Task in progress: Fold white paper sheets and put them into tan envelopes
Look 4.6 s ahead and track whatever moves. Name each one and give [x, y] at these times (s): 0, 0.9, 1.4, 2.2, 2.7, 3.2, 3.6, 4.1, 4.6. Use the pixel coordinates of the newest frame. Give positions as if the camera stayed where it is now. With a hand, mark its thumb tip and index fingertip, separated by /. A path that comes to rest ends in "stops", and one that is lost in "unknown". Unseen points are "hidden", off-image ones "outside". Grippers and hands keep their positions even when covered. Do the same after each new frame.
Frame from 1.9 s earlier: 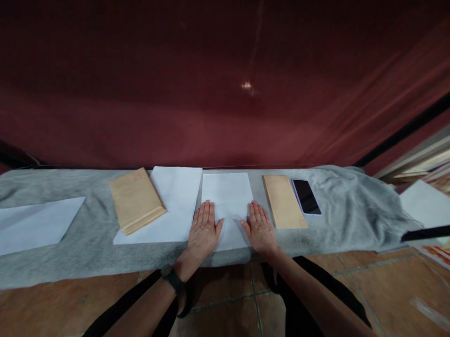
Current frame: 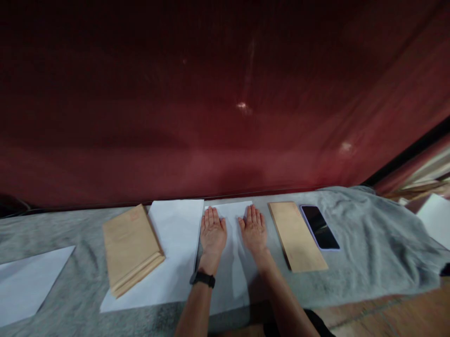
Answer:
white paper sheet: [231, 251] [234, 248] [234, 249] [236, 247] [235, 233] [238, 233] [237, 238] stops
left hand: [221, 221]/[213, 210] [230, 242]/[221, 226] [251, 289]/[249, 260] [215, 303]/[233, 279] [212, 248]/[209, 242] [210, 245]/[209, 232] [210, 249]/[208, 233] [222, 248]/[222, 236] [233, 251]/[233, 233]
right hand: [241, 220]/[249, 208] [250, 245]/[255, 226] [249, 270]/[246, 246] [272, 258]/[255, 247] [265, 247]/[261, 251] [265, 241]/[264, 239] [266, 244]/[264, 230] [259, 245]/[255, 232] [239, 252]/[239, 234]

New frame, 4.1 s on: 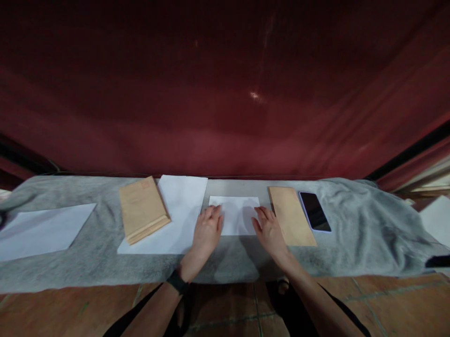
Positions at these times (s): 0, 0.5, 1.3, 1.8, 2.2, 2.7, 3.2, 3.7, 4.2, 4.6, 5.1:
left hand: [221, 219]/[221, 209] [230, 224]/[231, 209] [226, 221]/[215, 207] [227, 223]/[220, 207] [237, 236]/[241, 217] [237, 233]/[226, 213] [237, 232]/[220, 214] [235, 219]/[233, 205] [233, 213]/[233, 200] [229, 211]/[223, 199] [223, 212]/[214, 200]
right hand: [254, 220]/[252, 210] [235, 224]/[237, 210] [245, 223]/[256, 208] [246, 225]/[255, 208] [234, 234]/[236, 215] [246, 234]/[251, 214] [250, 233]/[258, 213] [240, 217]/[241, 204] [237, 212]/[238, 202] [241, 212]/[246, 200] [246, 212]/[257, 201]

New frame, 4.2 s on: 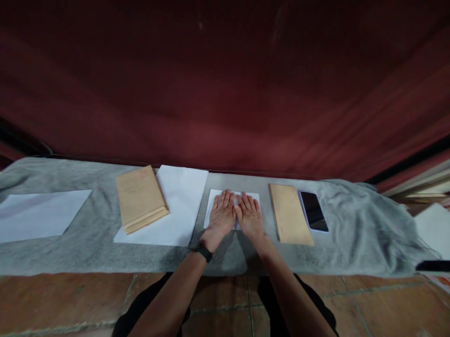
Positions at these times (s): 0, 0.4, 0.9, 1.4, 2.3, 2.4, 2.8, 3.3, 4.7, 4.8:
left hand: [233, 208]/[232, 195] [228, 206]/[223, 194] [223, 207]/[213, 194] [236, 215]/[237, 203] [238, 206]/[239, 197] [238, 206]/[239, 196] [234, 206]/[230, 194] [226, 208]/[216, 195] [231, 206]/[225, 194] [230, 206]/[223, 193]
right hand: [236, 207]/[238, 197] [241, 208]/[246, 196] [245, 208]/[257, 197] [240, 211]/[240, 200] [221, 257]/[222, 233] [223, 253]/[222, 234] [239, 233]/[245, 215] [246, 229]/[258, 212] [241, 206]/[250, 196] [243, 206]/[253, 196]

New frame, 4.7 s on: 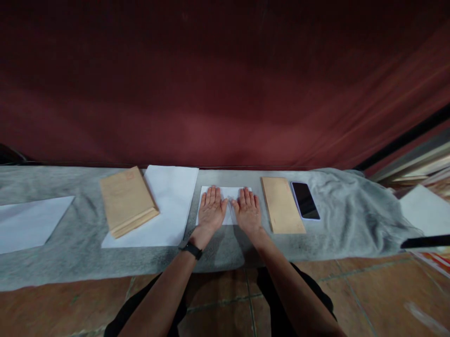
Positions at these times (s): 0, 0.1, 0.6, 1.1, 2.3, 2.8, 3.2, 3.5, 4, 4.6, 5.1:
white paper sheet: [226, 205] [226, 205] [226, 206] [226, 205] [226, 205] [226, 206] [225, 206] [226, 206] [226, 205] [227, 205] [244, 184]
left hand: [224, 202]/[217, 190] [223, 201]/[214, 190] [221, 204]/[207, 191] [225, 212]/[221, 196] [215, 210]/[207, 196] [228, 210]/[231, 197] [226, 205]/[228, 193] [224, 202]/[222, 190] [217, 201]/[209, 189] [208, 201]/[200, 186] [219, 196]/[218, 191]
right hand: [234, 201]/[242, 190] [235, 201]/[245, 190] [239, 204]/[253, 192] [235, 211]/[239, 197] [237, 211]/[250, 197] [231, 204]/[231, 195] [230, 201]/[231, 192] [231, 200]/[237, 190] [236, 202]/[246, 191] [224, 218]/[233, 200] [259, 190]/[244, 185]

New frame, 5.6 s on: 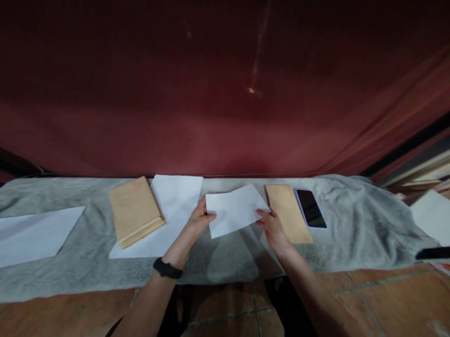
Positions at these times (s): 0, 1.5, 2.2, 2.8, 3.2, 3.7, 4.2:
white paper sheet: [234, 209] [231, 218] stops
left hand: [218, 216]/[213, 195] [206, 220]/[209, 204] [231, 242]/[235, 221] [225, 239]/[220, 219] [225, 240]/[212, 220] [222, 239]/[208, 221] [231, 230]/[233, 213]
right hand: [258, 211]/[257, 206] [257, 224]/[255, 217] [229, 244]/[232, 223] [236, 244]/[245, 222] [241, 243]/[253, 222] [246, 240]/[257, 223] [231, 229]/[233, 214]

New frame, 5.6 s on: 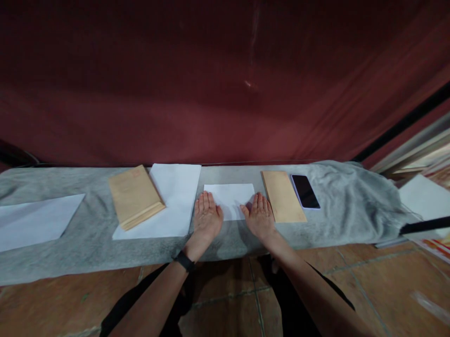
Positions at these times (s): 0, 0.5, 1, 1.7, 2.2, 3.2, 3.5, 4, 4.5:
left hand: [216, 207]/[209, 195] [231, 201]/[231, 190] [229, 199]/[229, 188] [226, 197]/[223, 186] [226, 196]/[213, 185] [230, 205]/[231, 192] [229, 202]/[229, 190] [225, 199]/[222, 187] [222, 199]/[212, 188]
right hand: [243, 206]/[257, 195] [232, 198]/[232, 190] [230, 197]/[232, 189] [234, 197]/[240, 186] [242, 196]/[250, 186] [230, 201]/[232, 190] [230, 200]/[232, 190] [233, 198]/[240, 187] [240, 199]/[251, 188]

